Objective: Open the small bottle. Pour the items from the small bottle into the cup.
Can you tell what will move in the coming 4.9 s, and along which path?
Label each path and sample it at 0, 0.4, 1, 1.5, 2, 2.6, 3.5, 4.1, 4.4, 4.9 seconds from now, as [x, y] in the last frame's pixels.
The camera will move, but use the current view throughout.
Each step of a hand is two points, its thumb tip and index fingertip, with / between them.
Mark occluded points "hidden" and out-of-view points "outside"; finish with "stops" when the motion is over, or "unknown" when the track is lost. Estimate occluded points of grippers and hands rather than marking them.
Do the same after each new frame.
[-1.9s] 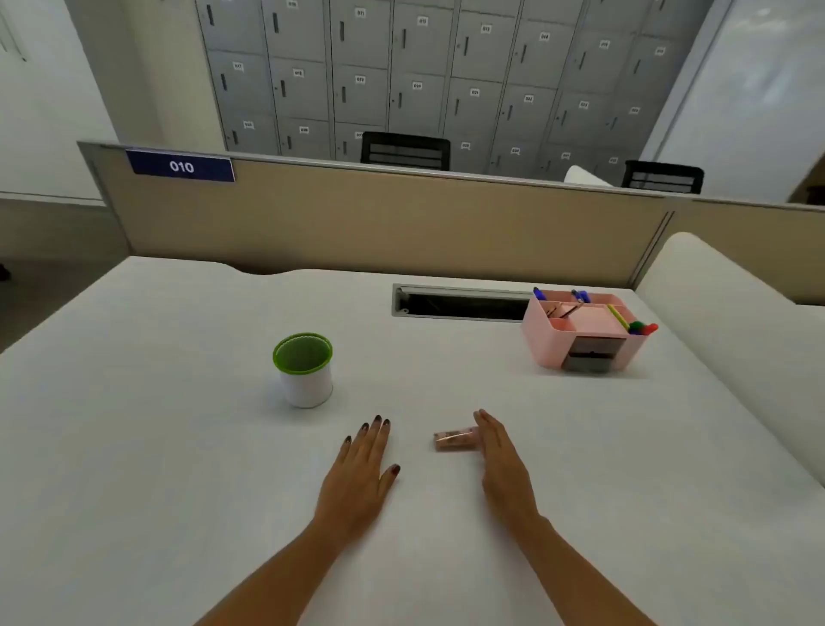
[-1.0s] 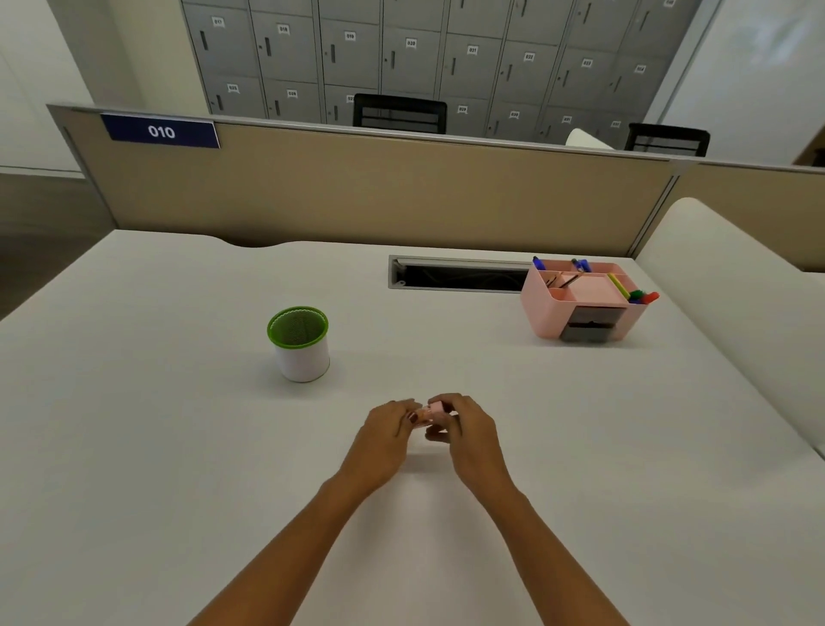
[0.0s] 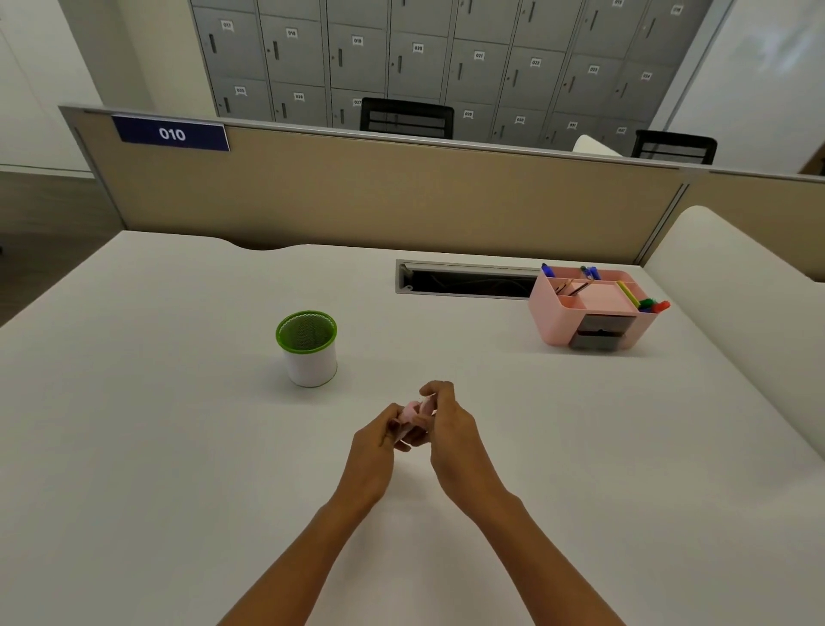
small clear bottle: [405, 428] [402, 422] [399, 413] [398, 401] [390, 404] [388, 413] [358, 418] [340, 408] [332, 388] [333, 345]
pink bottle cap: [412, 412] [410, 404] [415, 390] [436, 372] [438, 416] [465, 439] stops
left hand: [393, 420]/[419, 424] [395, 411]/[414, 417] [385, 410]/[410, 408] [396, 395]/[415, 392] [387, 399]/[404, 405] [380, 418]/[399, 407] [353, 420]/[356, 407] [337, 411]/[338, 398] [329, 386]/[332, 375] [300, 386]/[295, 362]
right hand: [427, 398]/[414, 412] [409, 391]/[401, 401] [425, 384]/[406, 396] [436, 367]/[426, 366] [440, 411]/[433, 411] [475, 441]/[461, 422] [407, 453]/[404, 457] [382, 413]/[383, 412] [336, 380]/[337, 361] [332, 338]/[340, 313]

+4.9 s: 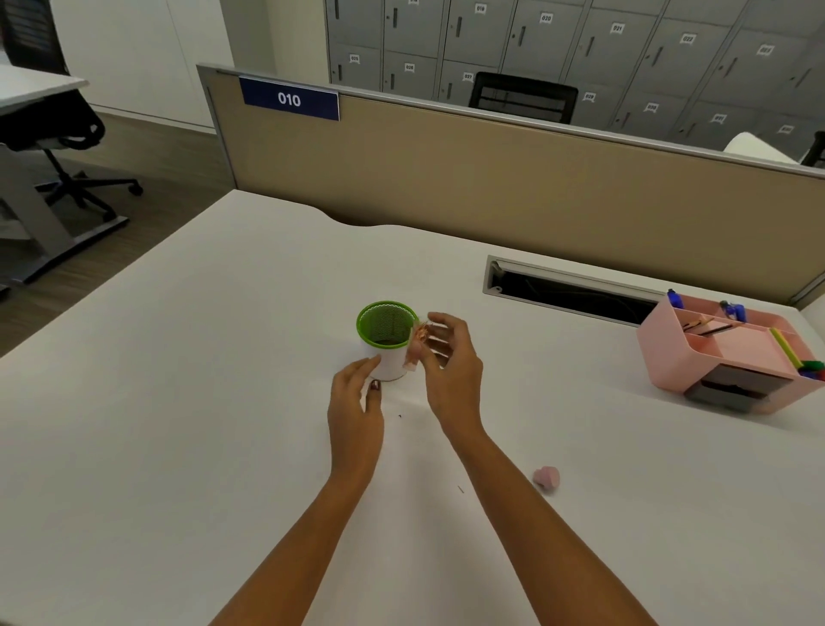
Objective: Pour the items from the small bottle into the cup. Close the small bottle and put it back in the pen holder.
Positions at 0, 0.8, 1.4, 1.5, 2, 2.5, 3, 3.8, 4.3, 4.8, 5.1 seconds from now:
small clear bottle: [415, 347] [420, 312] [411, 311] [407, 311] [403, 312] [405, 311] [435, 313] [429, 413] [448, 442] [470, 461] [468, 465]
pink bottle cap: [547, 479] [547, 479] [547, 479] [547, 479] [547, 479] [547, 479] [547, 479] [547, 479] [544, 480] [514, 445] [496, 453]
left hand: [374, 384]/[373, 357] [360, 409]/[338, 383] [360, 410]/[338, 382] [360, 410]/[338, 382] [361, 410]/[338, 383] [359, 411]/[338, 383] [359, 411]/[338, 384] [435, 416]/[440, 410] [454, 445]/[457, 434] [467, 470]/[472, 444] [471, 471]/[474, 440]
right hand: [416, 341]/[429, 316] [412, 316]/[422, 302] [420, 316]/[419, 289] [411, 314]/[430, 286] [401, 312]/[419, 296] [404, 311]/[423, 295] [439, 312]/[472, 300] [451, 425]/[455, 419] [541, 487]/[542, 466] [512, 442]/[524, 434] [497, 455]/[502, 439]

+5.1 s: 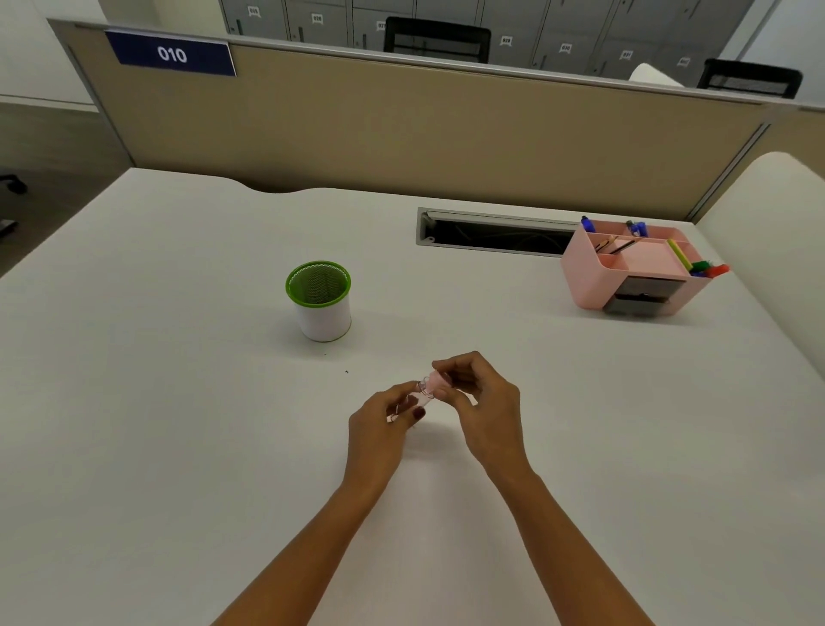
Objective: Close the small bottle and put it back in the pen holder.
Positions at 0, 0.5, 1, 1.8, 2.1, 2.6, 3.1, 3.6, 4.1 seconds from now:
small clear bottle: [412, 401] [416, 397] [423, 397] [423, 398] [423, 392] [432, 382] [540, 335] [664, 250] [646, 248]
pink bottle cap: [434, 383] [418, 371] [427, 370] [426, 371] [424, 367] [431, 357] [545, 309] [666, 228] [644, 232]
left hand: [416, 406]/[416, 378] [417, 390]/[422, 379] [421, 394]/[433, 386] [423, 392]/[428, 384] [423, 388]/[428, 382] [437, 373]/[434, 365] [477, 342]/[466, 326] [464, 367]/[448, 336] [463, 368]/[448, 335]
right hand: [435, 385]/[438, 370] [408, 423]/[421, 358] [403, 423]/[425, 362] [403, 423]/[422, 364] [404, 419]/[422, 355] [440, 386]/[444, 368] [539, 342]/[553, 328] [664, 256]/[682, 245] [649, 250]/[662, 243]

